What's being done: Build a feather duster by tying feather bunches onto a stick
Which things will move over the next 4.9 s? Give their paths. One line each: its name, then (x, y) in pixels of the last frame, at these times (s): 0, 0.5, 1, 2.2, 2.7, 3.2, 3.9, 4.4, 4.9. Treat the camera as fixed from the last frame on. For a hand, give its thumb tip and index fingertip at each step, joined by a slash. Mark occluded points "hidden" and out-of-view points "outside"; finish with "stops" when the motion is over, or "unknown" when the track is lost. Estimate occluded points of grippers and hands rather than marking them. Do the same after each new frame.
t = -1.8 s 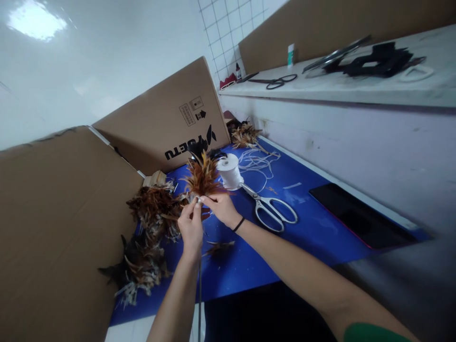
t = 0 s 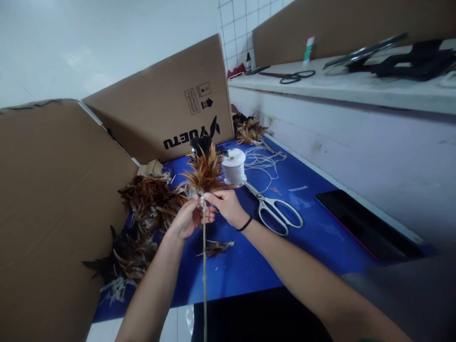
feather duster on a stick: (204, 182) (203, 183) (204, 186) (206, 185) (206, 187) (189, 190) (198, 194) (202, 191) (202, 191)
small brown feather bunch: (218, 248) (218, 248) (218, 248) (218, 248) (218, 248) (212, 248) (202, 187) stops
left hand: (201, 195)/(210, 205) (202, 197)/(208, 205) (200, 196)/(203, 211) (206, 195)/(207, 206) (205, 195)/(205, 206) (188, 199)/(187, 204) (199, 202)/(199, 210) stops
right hand: (205, 194)/(209, 206) (204, 197)/(210, 212) (200, 199)/(205, 211) (207, 197)/(207, 206) (205, 197)/(208, 204) (224, 247)/(221, 239) (200, 203)/(202, 193) (204, 202)/(202, 193) (203, 204)/(203, 188)

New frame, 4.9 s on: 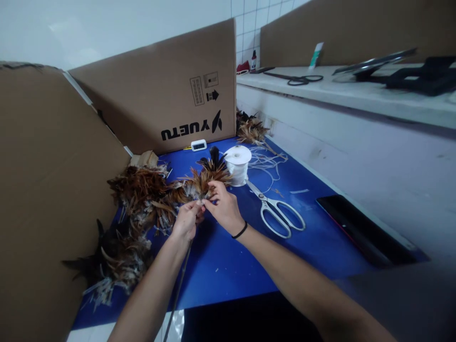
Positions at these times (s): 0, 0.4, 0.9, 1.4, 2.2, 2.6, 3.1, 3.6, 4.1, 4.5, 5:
feather duster on a stick: (205, 187) (203, 187) (209, 185) (210, 192) (206, 192) (208, 192) (209, 191) (210, 187) (211, 185) (211, 182) (211, 178)
reddish-brown feather bunch: hidden hidden hidden (172, 210) (216, 187) (221, 193) (227, 197) (215, 196) (212, 197) (208, 195) (201, 191)
right hand: (205, 201)/(207, 185) (209, 195)/(217, 178) (193, 205)/(188, 207) (178, 219)/(179, 213) (200, 197)/(203, 195) (208, 199)/(210, 198) (212, 202)/(212, 201) (204, 203)/(204, 205) stops

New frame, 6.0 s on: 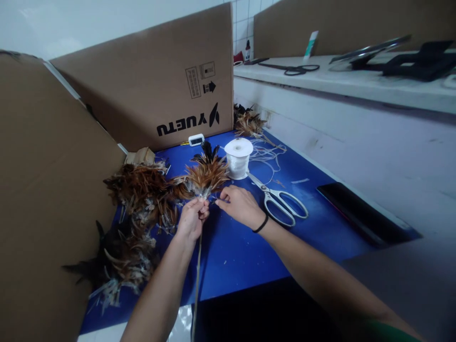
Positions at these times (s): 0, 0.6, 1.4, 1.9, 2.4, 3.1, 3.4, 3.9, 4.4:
feather duster on a stick: (204, 184) (206, 183) (213, 175) (215, 176) (215, 176) (219, 172) (220, 172) (221, 172) (217, 173)
white string: (213, 199) (206, 199) (213, 193) (214, 195) (215, 196) (218, 191) (218, 191) (218, 188) (213, 192)
left hand: (208, 200)/(204, 204) (210, 199)/(208, 206) (213, 201)/(216, 197) (214, 201)/(214, 193) (210, 203)/(210, 192) (219, 197)/(217, 188) (217, 193)/(212, 189) (224, 188)/(219, 188) (207, 191)/(208, 187)
right hand: (218, 201)/(222, 200) (209, 199)/(209, 204) (216, 194)/(216, 203) (216, 195)/(216, 203) (216, 196)/(217, 204) (221, 187)/(229, 200) (221, 187)/(227, 200) (222, 186)/(223, 198) (216, 193)/(217, 203)

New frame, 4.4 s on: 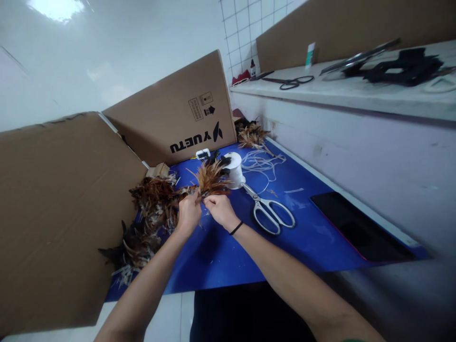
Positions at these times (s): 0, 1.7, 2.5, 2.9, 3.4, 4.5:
feather duster on a stick: (207, 183) (197, 193) (192, 189) (193, 185) (192, 181) (201, 184)
white string: (203, 199) hidden (191, 209) (191, 205) (193, 203) (198, 199)
left hand: (199, 198)/(202, 195) (183, 205)/(181, 212) (181, 201)/(183, 212) (188, 199)/(187, 204) (188, 197)/(189, 196) (197, 205)/(196, 195)
right hand: (205, 200)/(206, 209) (195, 201)/(191, 203) (196, 211)/(195, 216) (194, 207)/(193, 212) (197, 204)/(191, 207) (198, 198)/(200, 207)

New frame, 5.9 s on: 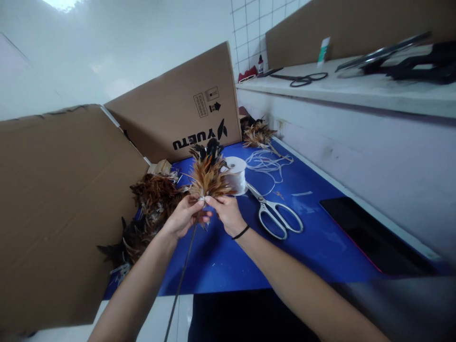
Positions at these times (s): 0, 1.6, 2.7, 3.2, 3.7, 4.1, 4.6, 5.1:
feather duster on a stick: (207, 184) (207, 183) (203, 190) (205, 192) (207, 193) (209, 195) (212, 195) (214, 193)
brown feather bunch: hidden hidden hidden (152, 247) (168, 215) (220, 189) (225, 189) (221, 198)
white string: (204, 199) (205, 199) hidden (213, 217) hidden hidden hidden hidden
left hand: (207, 201)/(203, 198) (209, 199)/(211, 206) (209, 208)/(207, 210) unknown
right hand: (206, 197)/(207, 205) (206, 197)/(208, 203) (186, 212)/(185, 214) (154, 253)/(162, 247) (163, 214)/(166, 213) (210, 195)/(215, 186) (217, 192)/(222, 188) (217, 204)/(214, 196)

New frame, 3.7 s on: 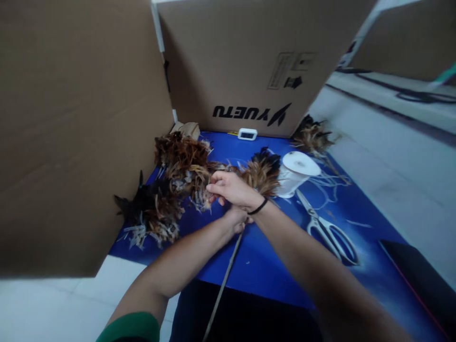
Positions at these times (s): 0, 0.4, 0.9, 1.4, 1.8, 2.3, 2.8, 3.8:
feather duster on a stick: (261, 182) (265, 185) (271, 187) (273, 185) (273, 185) (270, 184) stops
brown feather bunch: (214, 191) (304, 187) (304, 188) (286, 195) (283, 196) (277, 195) (273, 194) (267, 191)
right hand: (207, 188)/(212, 188) (288, 190)/(291, 181) (296, 189)/(295, 185) (278, 200)/(277, 190) (275, 201)/(276, 192) (271, 202)/(272, 190) (266, 202)/(270, 186) (264, 199)/(270, 191)

